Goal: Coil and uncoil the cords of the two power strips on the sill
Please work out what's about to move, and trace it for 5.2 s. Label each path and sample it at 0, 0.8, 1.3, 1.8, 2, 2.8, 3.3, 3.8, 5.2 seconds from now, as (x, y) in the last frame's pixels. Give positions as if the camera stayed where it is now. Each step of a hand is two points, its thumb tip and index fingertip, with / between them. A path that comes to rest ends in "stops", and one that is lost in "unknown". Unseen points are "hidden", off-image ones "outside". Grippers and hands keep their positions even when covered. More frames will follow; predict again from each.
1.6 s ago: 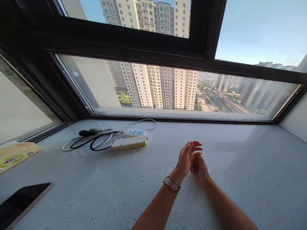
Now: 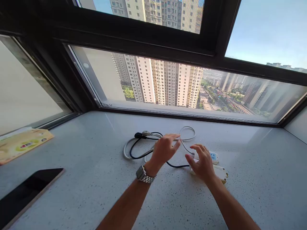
cream power strip with black cord: (210, 172) (233, 165) (234, 164) (232, 163) (233, 163) (234, 163) (236, 159) (239, 165) hidden
white and blue power strip with grey cord: (209, 157) (227, 150) (227, 150) (226, 150) (227, 149) (228, 148) (230, 147) (232, 151) hidden
left hand: (179, 140)/(180, 138) (160, 153)/(159, 150) (176, 159)/(176, 148) (177, 146)/(180, 143) (178, 154)/(185, 149) (178, 137)/(178, 141) (192, 140)/(197, 144) (125, 128)/(126, 130) outside/(235, 211)
right hand: (187, 156)/(189, 151) (206, 157)/(205, 146) (178, 159)/(177, 148) (197, 136)/(196, 134) (205, 136)/(203, 138) (219, 131)/(221, 135) (196, 148)/(183, 142) (134, 204)/(141, 180) unknown

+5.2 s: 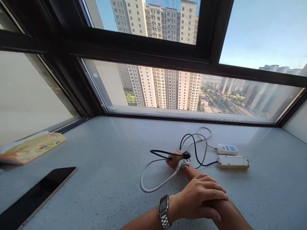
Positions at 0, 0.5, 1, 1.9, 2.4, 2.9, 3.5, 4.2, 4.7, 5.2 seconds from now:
white and blue power strip with grey cord: hidden (228, 149) (228, 149) (228, 150) (228, 150) (227, 150) (225, 148) (225, 147) (235, 150) (292, 170)
left hand: (228, 227)/(232, 202) outside/(231, 207) (229, 220)/(229, 210) outside/(230, 216) unknown

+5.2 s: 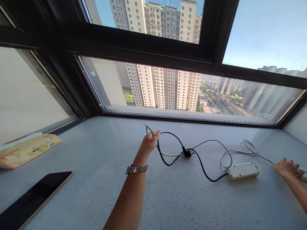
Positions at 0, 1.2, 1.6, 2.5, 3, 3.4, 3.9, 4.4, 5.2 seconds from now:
cream power strip with black cord: (242, 171) (243, 169) (245, 168) (243, 169) (243, 168) (243, 168) (243, 168) (245, 166) (249, 173)
white and blue power strip with grey cord: (297, 174) (288, 169) (290, 169) (291, 170) (290, 170) (290, 170) (290, 169) (292, 169) (294, 170)
left hand: (160, 132)/(162, 133) (164, 134)/(163, 134) (166, 136)/(165, 137) (185, 139)/(181, 143) (187, 140)/(182, 143) (187, 141)/(186, 145) (193, 147)/(188, 152) (182, 149)/(180, 152) (185, 144)/(180, 149)
right hand: (270, 152)/(269, 154) (210, 142)/(210, 148) (230, 134)/(226, 138) (197, 148)/(200, 139) (197, 159)/(194, 164) (182, 178)/(177, 165) (186, 188)/(185, 186) (211, 141)/(211, 144) (253, 142)/(249, 140)

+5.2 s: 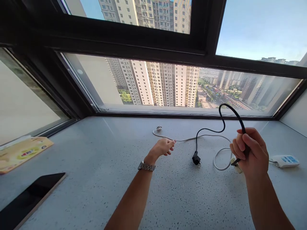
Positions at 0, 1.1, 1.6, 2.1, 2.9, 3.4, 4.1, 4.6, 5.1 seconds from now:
cream power strip with black cord: (237, 165) (232, 172) (239, 169) (241, 169) (241, 166) (239, 167) (236, 167) (208, 181) (193, 175)
left hand: (180, 140)/(175, 145) (139, 120)/(144, 115) (208, 155)/(206, 149) (212, 163)/(218, 158) (194, 134)/(204, 144) (189, 132)/(191, 135) (100, 113)/(106, 119) (175, 139)/(170, 143) (188, 130)/(189, 137)
right hand: (245, 134)/(241, 132) (217, 133)/(211, 138) (219, 134)/(214, 144) (224, 125)/(220, 136) (204, 148)/(200, 158) (190, 179)/(198, 186) (192, 198)/(196, 194) (205, 136)/(208, 144) (189, 161)/(188, 165)

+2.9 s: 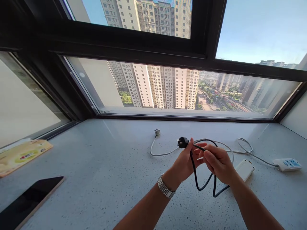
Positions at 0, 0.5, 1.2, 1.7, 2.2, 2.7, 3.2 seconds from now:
cream power strip with black cord: (243, 172) (242, 172) (238, 172) (212, 188) (194, 181) (181, 177) (202, 186)
left hand: (195, 137)/(205, 148) (190, 135)/(192, 138) (101, 116)/(107, 123) (176, 142)/(171, 146) (189, 134)/(190, 140) (145, 123)/(143, 131) (162, 145)/(152, 160)
right hand: (204, 152)/(201, 162) (191, 185)/(199, 191) (193, 204)/(197, 200) (205, 139)/(208, 147) (190, 165)/(189, 170) (169, 193)/(176, 157) (187, 205)/(183, 184)

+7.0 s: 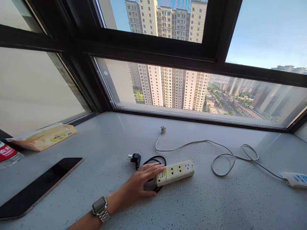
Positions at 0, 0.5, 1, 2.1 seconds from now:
cream power strip with black cord: (175, 172) (175, 172) (177, 173) (196, 179)
left hand: (156, 195)/(166, 168) (157, 195)/(166, 167) (159, 198)/(168, 167) (181, 214)/(189, 176)

